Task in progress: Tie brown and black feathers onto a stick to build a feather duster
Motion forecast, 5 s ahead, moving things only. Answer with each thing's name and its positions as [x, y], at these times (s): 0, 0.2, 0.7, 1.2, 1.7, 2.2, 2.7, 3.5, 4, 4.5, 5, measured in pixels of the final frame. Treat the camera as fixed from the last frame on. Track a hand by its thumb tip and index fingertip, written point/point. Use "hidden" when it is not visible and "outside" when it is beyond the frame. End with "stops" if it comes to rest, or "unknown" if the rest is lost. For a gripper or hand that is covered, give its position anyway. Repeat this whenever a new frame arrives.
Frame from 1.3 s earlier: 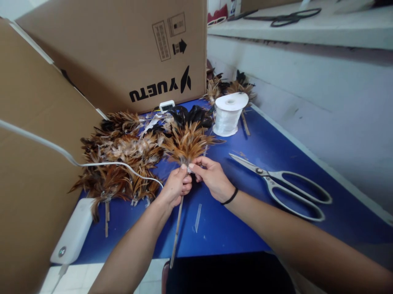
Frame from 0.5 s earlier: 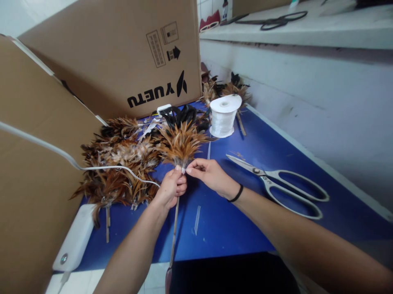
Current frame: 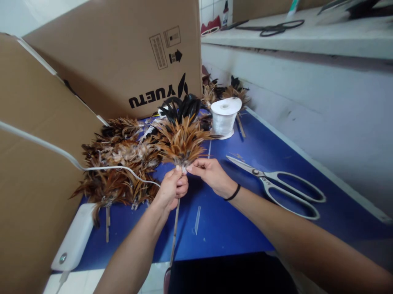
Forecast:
brown and black feather duster on a stick: [182, 145] [183, 144] [191, 144] [188, 145] [190, 143] [189, 142] [185, 143] [181, 147] [186, 147] [188, 146] [191, 144]
thin white ribbon strand: [188, 169] [188, 169] [190, 172] [187, 170] [189, 169] [190, 169] [189, 172] [177, 175] [196, 173] stops
left hand: [182, 163]/[184, 174] [182, 163]/[184, 175] [185, 170]/[187, 181] [184, 168]/[188, 182] [187, 166]/[186, 178] [182, 164]/[183, 176] [182, 164]/[179, 177] [182, 164]/[183, 176] [186, 165]/[190, 174] unknown
right hand: [186, 168]/[191, 172] [186, 168]/[192, 171] [189, 170]/[192, 174] [186, 167]/[195, 173] [190, 167]/[196, 174] [189, 166]/[197, 170] [190, 172]/[197, 177] [179, 180]/[177, 180] [119, 203]/[121, 208] [169, 177]/[162, 180] [196, 160]/[192, 166]

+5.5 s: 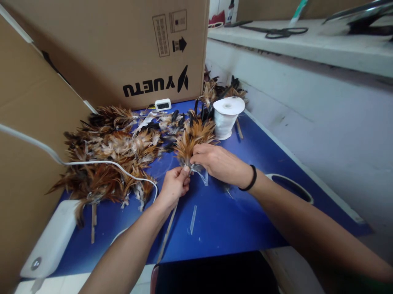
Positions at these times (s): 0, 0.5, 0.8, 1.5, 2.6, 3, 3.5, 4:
right hand: [196, 159]/[194, 167] [197, 161]/[194, 168] [198, 161]/[193, 167] [194, 162]/[190, 158] [193, 161]/[199, 165] [199, 162]/[202, 164] [205, 161]/[204, 162] [206, 164]/[208, 166]

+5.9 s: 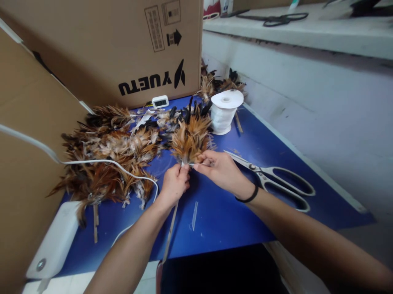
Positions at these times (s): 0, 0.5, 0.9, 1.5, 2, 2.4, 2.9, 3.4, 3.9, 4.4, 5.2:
brown and black feather duster on a stick: [190, 142] [187, 141] [186, 139] [188, 135] [202, 134] [201, 132] [203, 128] [201, 128] [193, 129] [185, 130] [188, 133]

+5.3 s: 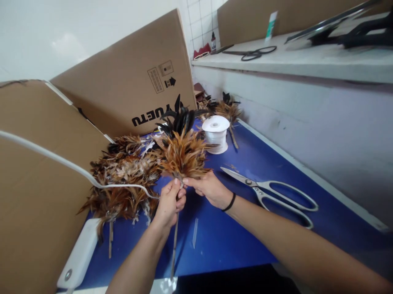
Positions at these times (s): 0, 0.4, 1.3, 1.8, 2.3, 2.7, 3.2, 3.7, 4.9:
brown and black feather duster on a stick: [181, 156] [189, 161] [187, 160] [173, 156] [178, 157] [183, 157] [182, 155] [235, 221] [164, 140]
thin white ribbon strand: [184, 181] [187, 186] [193, 187] [180, 185] [180, 184] [182, 186] [183, 186] [187, 212] [160, 169]
left hand: [181, 178]/[184, 187] [183, 182]/[188, 192] [183, 182]/[184, 192] [171, 176]/[177, 187] [176, 180]/[181, 191] [179, 181]/[184, 190] [179, 184]/[182, 195] [194, 238]/[179, 255] [156, 167]/[155, 179]
right hand: [183, 180]/[190, 181] [187, 184]/[190, 187] [195, 178]/[189, 148] [181, 194]/[180, 188] [180, 183]/[181, 184] [183, 186]/[187, 187] [183, 184]/[188, 188] [182, 205]/[187, 204] [166, 169]/[166, 175]

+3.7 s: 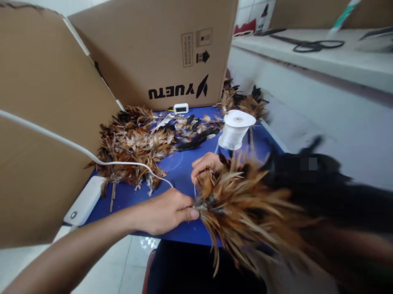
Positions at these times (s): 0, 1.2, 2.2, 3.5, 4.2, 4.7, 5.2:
brown and black feather duster on a stick: [246, 208] [190, 116] [255, 216] [159, 112] [191, 130] [197, 139] [201, 143]
thin white ribbon strand: [195, 191] [177, 146] [196, 198] [168, 154] [194, 176] [198, 181] [202, 184]
left hand: [201, 213]/[183, 223] [174, 142]/[171, 153] [202, 217]/[186, 230] [155, 144]/[154, 160] [169, 171]/[168, 184] [176, 175]/[174, 187] [180, 175]/[178, 187]
right hand: [194, 183]/[195, 184] [183, 147]/[181, 152] [188, 187]/[190, 183] [182, 163]/[180, 167] [222, 98]/[213, 101] [218, 104]/[213, 111] [217, 119]/[213, 113]

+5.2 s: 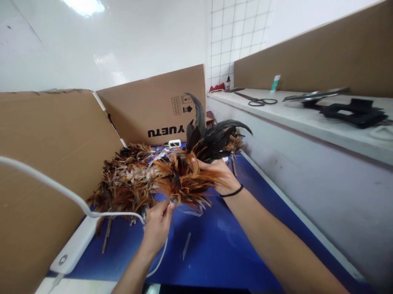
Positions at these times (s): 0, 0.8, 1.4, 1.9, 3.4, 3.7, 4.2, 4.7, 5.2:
brown and black feather duster on a stick: [186, 176] [182, 174] [167, 164] [152, 150] [182, 168] [180, 170] [180, 171] [184, 172] [189, 173]
thin white ribbon strand: [192, 212] [182, 209] [171, 199] [178, 182] [185, 198] [185, 200] [183, 201] [183, 203] [184, 199]
left hand: [172, 204]/[171, 217] [172, 201]/[168, 213] [167, 187]/[168, 194] [155, 170]/[158, 179] [180, 196]/[184, 204] [180, 197]/[183, 209] [179, 198]/[179, 204] [183, 199]/[181, 209] [184, 199]/[185, 205]
right hand: [192, 159]/[191, 155] [196, 157]/[193, 162] [175, 201]/[176, 191] [158, 250]/[158, 244] [186, 198]/[188, 196] [186, 199]/[186, 201] [183, 199]/[183, 201] [182, 200]/[186, 203] [183, 199]/[189, 203]

